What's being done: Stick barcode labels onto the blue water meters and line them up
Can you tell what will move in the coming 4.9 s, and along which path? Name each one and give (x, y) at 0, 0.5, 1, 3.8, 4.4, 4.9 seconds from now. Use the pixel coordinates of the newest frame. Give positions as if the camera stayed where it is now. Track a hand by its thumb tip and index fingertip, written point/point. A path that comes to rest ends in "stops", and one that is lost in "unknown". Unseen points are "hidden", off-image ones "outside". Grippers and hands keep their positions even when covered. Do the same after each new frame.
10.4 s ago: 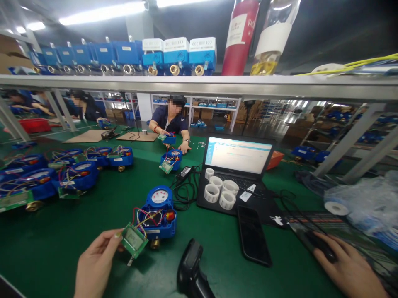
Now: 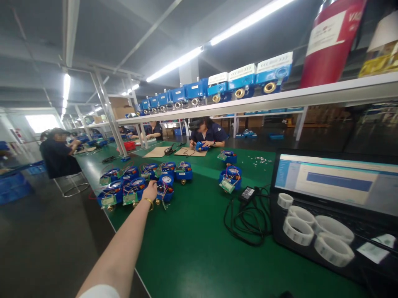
blue water meter with green circuit board: (164, 190) (176, 200) (212, 223) (214, 225) (215, 231) (215, 230)
left hand: (159, 185)/(156, 183) (169, 194)/(167, 194) (199, 214)/(196, 214) (215, 260)/(218, 247) (204, 248)/(226, 254) (195, 213)/(219, 228)

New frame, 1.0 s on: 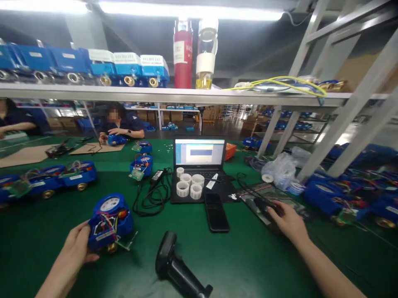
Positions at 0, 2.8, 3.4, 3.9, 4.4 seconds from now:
black handheld barcode scanner: (176, 267) (176, 267) (176, 267) (131, 274) (136, 272)
blue water meter with green circuit board: (111, 225) (109, 226) (105, 232) (102, 230) (103, 229)
black computer mouse: (274, 209) (261, 208) hidden hidden hidden
left hand: (88, 224)/(90, 226) (101, 261)/(117, 244) (88, 258)/(118, 246) (73, 226)/(108, 225) (77, 229)/(110, 229)
right hand: (268, 209)/(269, 205) (259, 209)/(258, 201) (203, 259)/(203, 247) outside (142, 297)/(139, 279)

